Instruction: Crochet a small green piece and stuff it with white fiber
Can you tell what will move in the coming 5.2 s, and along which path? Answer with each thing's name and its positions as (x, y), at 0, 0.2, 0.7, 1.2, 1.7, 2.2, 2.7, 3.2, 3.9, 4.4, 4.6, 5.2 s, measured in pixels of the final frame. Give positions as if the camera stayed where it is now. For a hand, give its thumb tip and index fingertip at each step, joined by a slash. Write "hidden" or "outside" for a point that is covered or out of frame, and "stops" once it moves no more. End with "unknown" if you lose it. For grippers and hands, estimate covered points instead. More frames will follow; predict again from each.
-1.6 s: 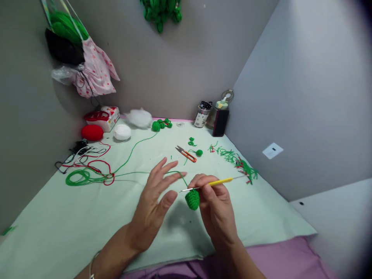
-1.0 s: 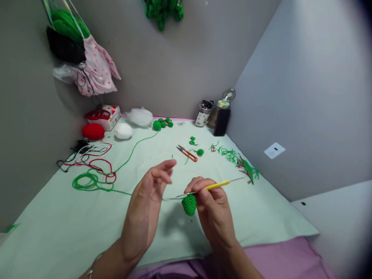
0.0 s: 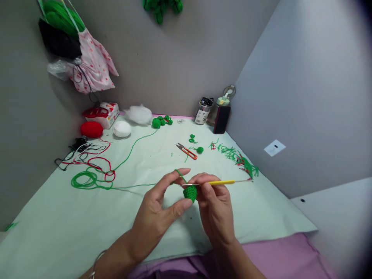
yellow-handled crochet hook: (217, 183) (215, 185) (209, 229) (216, 186) (219, 176) (223, 179) (211, 234) (221, 197) (217, 179) (225, 191) (225, 204) (229, 196)
small green crochet piece: (190, 193) (189, 196) (185, 199) (184, 195) (178, 192) (176, 191) (176, 193) (178, 193) (180, 193) (175, 191) stops
long green yarn strand: (87, 181) (90, 181) (92, 181) (96, 184) (95, 185) (96, 185) (96, 185) (100, 186) stops
left hand: (190, 197)/(188, 172) (191, 198)/(183, 164) (186, 185)/(183, 167) (188, 190)/(179, 162) (181, 189)/(176, 164) (179, 188)/(177, 165) (183, 191)/(175, 167) (185, 189)/(180, 167) (181, 188)/(183, 173) (179, 188)/(179, 174) (179, 190)/(182, 183) (179, 186)/(180, 168)
right hand: (203, 182)/(197, 184) (201, 184)/(194, 185) (188, 195)/(184, 191) (194, 184)/(189, 185) (203, 177)/(195, 181) (205, 182)/(195, 185) (188, 201)/(179, 199) (194, 189)/(187, 189) (199, 180)/(192, 182) (199, 188)/(191, 190) (196, 196)/(186, 196) (201, 191)/(192, 191)

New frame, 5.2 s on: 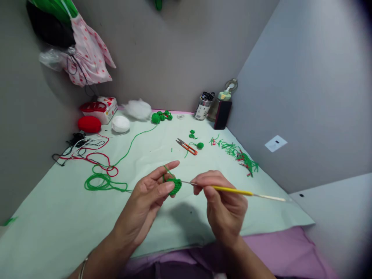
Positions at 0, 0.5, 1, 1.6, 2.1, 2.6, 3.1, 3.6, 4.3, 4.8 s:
yellow-handled crochet hook: (231, 191) (221, 177) (218, 184) (222, 173) (202, 231) (203, 219) (220, 185) (214, 176) stops
small green crochet piece: (174, 187) (178, 192) (178, 188) (176, 188) (177, 188) (175, 187) (179, 190) (170, 194) (172, 191) (179, 191)
long green yarn strand: (99, 182) (101, 183) (106, 185) (106, 186) (106, 186) (108, 186) (110, 186) stops
left hand: (180, 181)/(180, 163) (184, 186)/(184, 163) (186, 186)/(186, 170) (179, 185)/(181, 169) (182, 186)/(178, 163) (182, 183)/(178, 163) (182, 183)/(182, 164) (171, 186)/(180, 169) (175, 186)/(181, 170) (180, 186)/(182, 167)
right hand: (202, 186)/(193, 186) (201, 180)/(193, 182) (195, 181)/(188, 182) (204, 175)/(196, 180) (186, 195)/(175, 193) (185, 191)/(176, 187) (194, 183)/(188, 182) (201, 176)/(194, 180) (200, 175)/(194, 180) (199, 174)/(192, 178)

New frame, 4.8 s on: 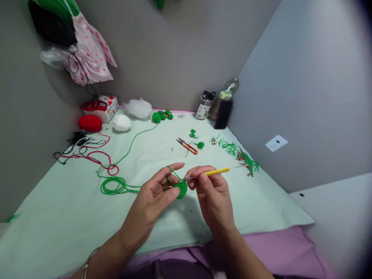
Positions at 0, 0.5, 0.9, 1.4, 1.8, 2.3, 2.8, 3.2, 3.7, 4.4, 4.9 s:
yellow-handled crochet hook: (214, 172) (225, 186) (230, 186) (216, 210) (217, 179) (219, 170) (201, 232) (222, 185) (214, 170) (221, 171) (197, 231)
small green crochet piece: (181, 189) (176, 187) (174, 186) (179, 189) (182, 190) (179, 190) stops
long green yarn strand: (114, 186) (115, 186) (114, 185) (119, 187) (121, 188) (120, 188) (121, 188) (125, 190) (130, 192) stops
right hand: (200, 173)/(193, 176) (199, 184)/(190, 186) (199, 184)/(191, 183) (191, 188)/(183, 183) (194, 178)/(186, 179) (202, 174)/(194, 179) (186, 195)/(173, 194) (198, 183)/(190, 183) (203, 173)/(196, 180) (204, 175)/(196, 180) (186, 194)/(175, 193)

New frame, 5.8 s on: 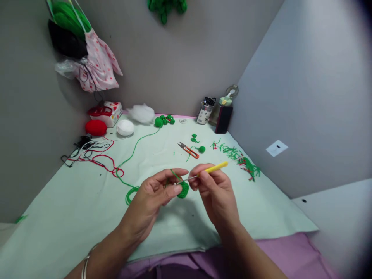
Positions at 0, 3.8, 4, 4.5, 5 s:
yellow-handled crochet hook: (213, 169) hidden (169, 157) (171, 157) (186, 158)
small green crochet piece: (183, 189) hidden (157, 163) (158, 163) (162, 167)
long green yarn strand: (131, 194) hidden (124, 160) (125, 158) (116, 159)
right hand: (200, 170)/(194, 174) outside/(34, 260) (88, 254)/(74, 221) (92, 241)/(82, 220) (164, 176)/(174, 176)

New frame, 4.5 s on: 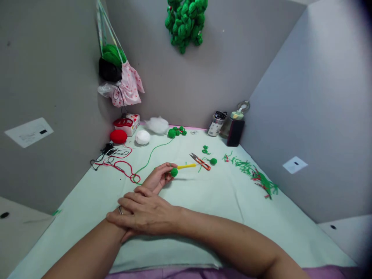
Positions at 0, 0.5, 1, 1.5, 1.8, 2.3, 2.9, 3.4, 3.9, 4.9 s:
yellow-handled crochet hook: (186, 167) (205, 169) (225, 192) (227, 201) (225, 189) (228, 192) (231, 229) (220, 235) (239, 201) (239, 219)
small green crochet piece: (174, 172) (183, 176) (198, 201) (200, 207) (194, 202) (190, 201) (186, 199) (188, 196) (187, 201) (188, 202)
long green yarn strand: (145, 165) (145, 166) (148, 181) (152, 184) stops
left hand: (173, 163)/(176, 162) (180, 164)/(181, 164) (196, 196)/(195, 186) (200, 204)/(196, 184) (199, 206)/(193, 180) (192, 197)/(191, 182) (190, 200)/(188, 185) (191, 198)/(184, 182) (191, 194)/(189, 179) (194, 198)/(190, 180)
right hand: (118, 239)/(110, 218) (184, 184)/(192, 185) (208, 191)/(203, 189) (202, 197)/(198, 196) (210, 189)/(202, 188) (211, 191)/(204, 193) (201, 207)/(191, 206) (201, 210)/(193, 204) (217, 200)/(206, 198) (208, 206)/(197, 203)

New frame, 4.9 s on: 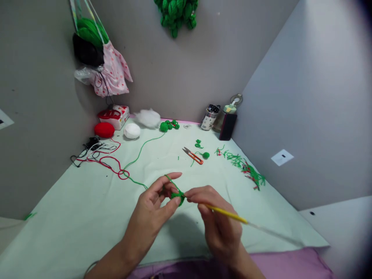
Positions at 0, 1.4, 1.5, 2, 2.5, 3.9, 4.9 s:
yellow-handled crochet hook: (230, 215) (217, 181) (217, 181) (221, 235) (229, 193) (229, 188) (211, 253)
small green crochet piece: (178, 198) (183, 200) (183, 201) (177, 197) (184, 203) (184, 204) (182, 192)
long green yarn strand: (135, 182) (133, 179) (134, 180) (135, 180) (134, 179) (142, 174) (141, 171)
left hand: (184, 194)/(180, 175) (186, 198)/(183, 175) (186, 198)/(183, 175) (183, 199)/(184, 180) (185, 195)/(184, 175) (188, 201)/(187, 181) (184, 190)/(177, 169)
right hand: (199, 202)/(186, 200) (203, 183)/(195, 188) (204, 183)/(196, 189) (195, 207)/(182, 205) (207, 194)/(197, 197) (210, 192)/(199, 197) (195, 210)/(181, 209)

